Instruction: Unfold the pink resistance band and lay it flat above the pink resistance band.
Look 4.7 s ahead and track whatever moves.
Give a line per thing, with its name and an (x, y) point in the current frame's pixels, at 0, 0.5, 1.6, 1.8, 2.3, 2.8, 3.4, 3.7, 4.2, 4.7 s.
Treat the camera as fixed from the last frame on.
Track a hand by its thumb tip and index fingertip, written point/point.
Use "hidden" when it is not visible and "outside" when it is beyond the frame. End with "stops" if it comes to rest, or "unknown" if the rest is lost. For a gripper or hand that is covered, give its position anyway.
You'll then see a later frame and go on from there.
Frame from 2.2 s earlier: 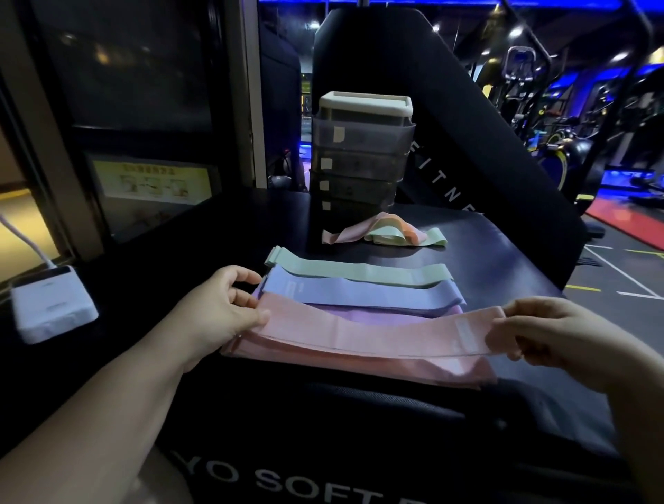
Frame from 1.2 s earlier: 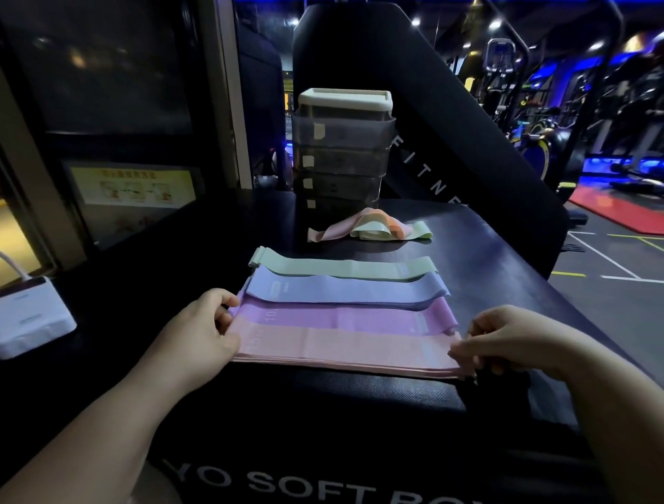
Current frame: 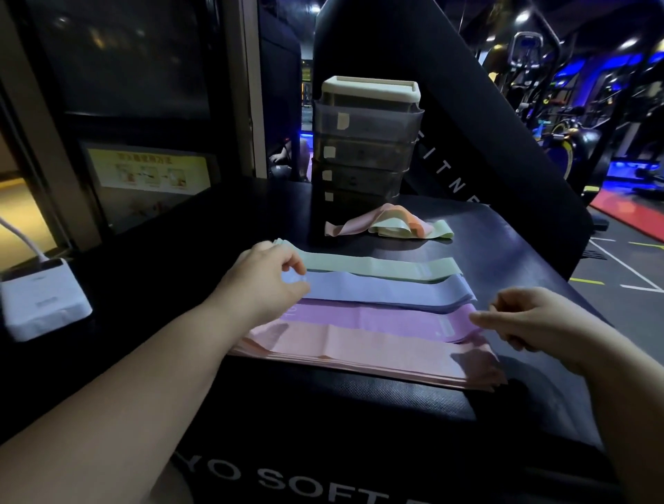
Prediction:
pink resistance band: (378, 216) (378, 216) (398, 212) (411, 216) (461, 209) (450, 195) (442, 204) (435, 205) (418, 209) (401, 220)
left hand: (306, 282)/(303, 273) (367, 241)/(367, 241) (375, 206)/(384, 201) (404, 199)/(423, 192) (465, 168)/(477, 166) (413, 148)/(438, 134) (384, 180)/(383, 175) (374, 175)/(379, 181) (362, 200)/(338, 209) (318, 233)/(325, 215)
right hand: (465, 316)/(496, 327) (425, 247)/(445, 254) (433, 239)/(438, 244) (434, 235)/(443, 224) (449, 225)/(452, 222) (483, 215)/(480, 216) (488, 209)/(489, 211) (493, 211)/(494, 219) (492, 221)/(486, 210) (475, 221)/(469, 216)

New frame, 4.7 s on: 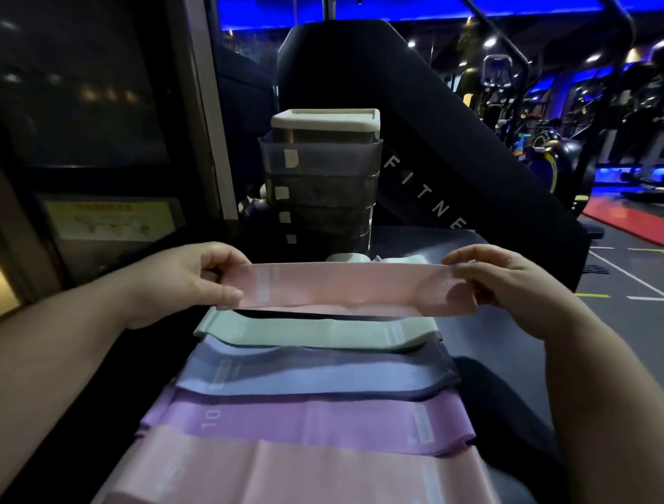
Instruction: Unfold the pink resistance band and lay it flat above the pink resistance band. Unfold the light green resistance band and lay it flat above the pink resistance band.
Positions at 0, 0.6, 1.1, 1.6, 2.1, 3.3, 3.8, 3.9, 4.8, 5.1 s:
pink resistance band: (348, 287) (324, 325) (321, 357) (324, 388) (324, 430) (317, 458) (319, 455) (319, 454) (344, 472) (344, 472)
left hand: (248, 307)/(257, 281) (191, 330)/(201, 314) (176, 350)/(187, 339) (159, 382)/(156, 364) (162, 438)/(151, 400) (159, 455)/(155, 426) (163, 460)/(155, 429) (166, 457)/(158, 420) (342, 336)/(339, 322) (342, 309)/(340, 305)
right hand: (450, 270)/(441, 266) (459, 327)/(422, 298) (461, 357)/(426, 340) (495, 419)/(462, 379) (465, 426)/(477, 432) (449, 474)/(507, 486) (448, 482)/(508, 489) (449, 480)/(508, 488) (427, 345)/(460, 366) (404, 304)/(430, 320)

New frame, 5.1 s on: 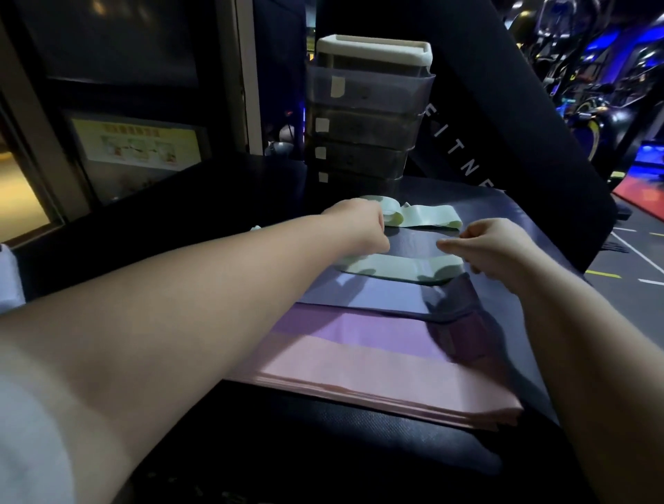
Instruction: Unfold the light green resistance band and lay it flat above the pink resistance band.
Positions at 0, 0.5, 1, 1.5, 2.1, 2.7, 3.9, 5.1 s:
light green resistance band: (410, 214) (410, 214) (423, 227) (447, 212) (460, 222) (484, 198) (369, 218) (352, 260)
left hand: (379, 239)/(375, 237) (389, 213)/(375, 188) (413, 208)/(412, 215) (464, 191)/(450, 212) (421, 233)/(441, 211) (426, 184)/(432, 176) (290, 211)/(289, 211) (272, 243)/(271, 226)
right hand: (438, 242)/(461, 258) (443, 238)/(463, 253) (439, 233)/(451, 244) (460, 218)/(461, 224) (512, 209)/(504, 221) (544, 195)/(551, 199) (449, 224)/(459, 220) (441, 265)/(437, 248)

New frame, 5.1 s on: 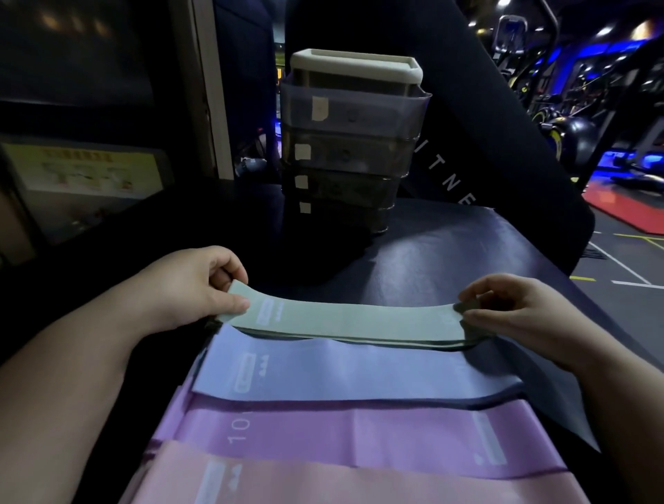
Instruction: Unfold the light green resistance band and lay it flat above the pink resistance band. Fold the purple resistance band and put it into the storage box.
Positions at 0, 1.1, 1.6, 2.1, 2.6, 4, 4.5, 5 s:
translucent storage box with drawers: (349, 146) (349, 146) (349, 146) (349, 146) (348, 148) (359, 153) (395, 163) (406, 174)
left hand: (250, 306)/(248, 284) (255, 297)/(257, 294) (278, 236)/(269, 223) (298, 236)/(274, 196) (310, 226)/(294, 183) (321, 235)/(312, 219) (341, 264)/(332, 249) (340, 274)/(336, 250)
right hand: (460, 319)/(455, 299) (460, 299)/(452, 303) (427, 254)/(430, 247) (385, 247)/(401, 214) (369, 237)/(378, 202) (380, 243)/(391, 214) (420, 274)/(423, 240) (429, 289)/(430, 258)

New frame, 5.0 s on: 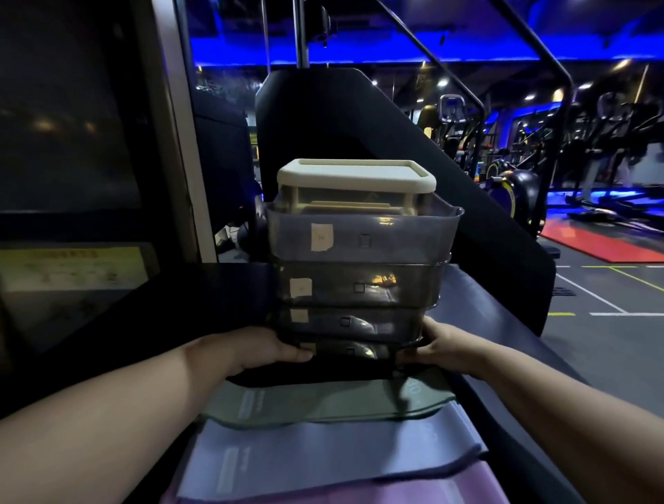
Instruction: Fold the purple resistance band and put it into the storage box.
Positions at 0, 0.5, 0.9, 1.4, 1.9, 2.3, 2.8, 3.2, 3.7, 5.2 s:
stack of purple resistance bands: (363, 495) (363, 495) (363, 495) (363, 495) (363, 495) (363, 495) (363, 495) outside outside outside
left hand: (314, 356)/(310, 330) (315, 360)/(301, 327) (281, 362)/(270, 328) (330, 465)/(328, 417) outside outside outside outside outside (374, 424)/(373, 460)
right hand: (399, 359)/(396, 329) (395, 362)/(397, 332) (417, 355)/(421, 364) (479, 440)/(483, 441) (475, 497)/outside (479, 500)/outside (475, 497)/outside (463, 503)/outside (458, 502)/outside (348, 480)/(374, 416)

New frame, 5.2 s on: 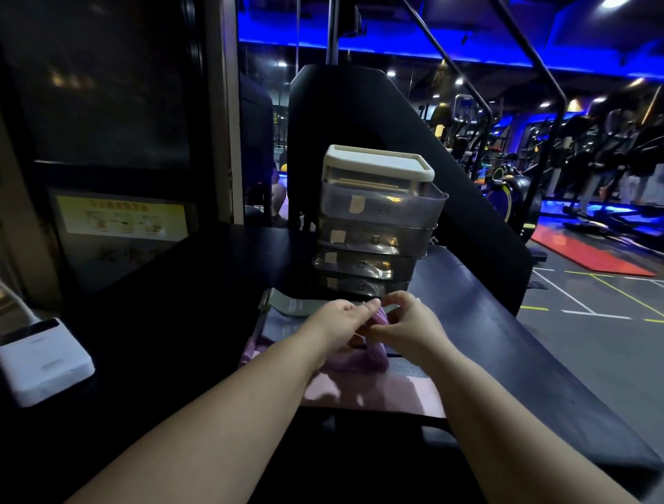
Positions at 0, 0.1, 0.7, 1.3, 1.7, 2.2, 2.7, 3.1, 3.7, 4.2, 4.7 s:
stack of purple resistance bands: (365, 353) (364, 353) (346, 348) (310, 346) (308, 350) (306, 351) (303, 349) (304, 342) (302, 332) (298, 332) (293, 353)
left hand: (380, 298)/(376, 323) (381, 301)/(377, 324) (361, 333)/(350, 326) (290, 336)/(281, 335) (288, 344)/(267, 329) (288, 347)/(246, 340) (286, 346)/(253, 339) (282, 321)/(247, 308) (284, 314)/(272, 316) (280, 314)/(267, 315) (278, 340)/(268, 339)
right hand: (362, 328)/(378, 304) (357, 329)/(375, 302) (366, 337)/(371, 306) (345, 343)/(372, 360) (344, 339)/(363, 353) (336, 340)/(351, 360) (327, 339)/(341, 336) (335, 330)/(341, 327) (330, 328)/(342, 330) (330, 326)/(339, 327) (329, 346)/(337, 350)

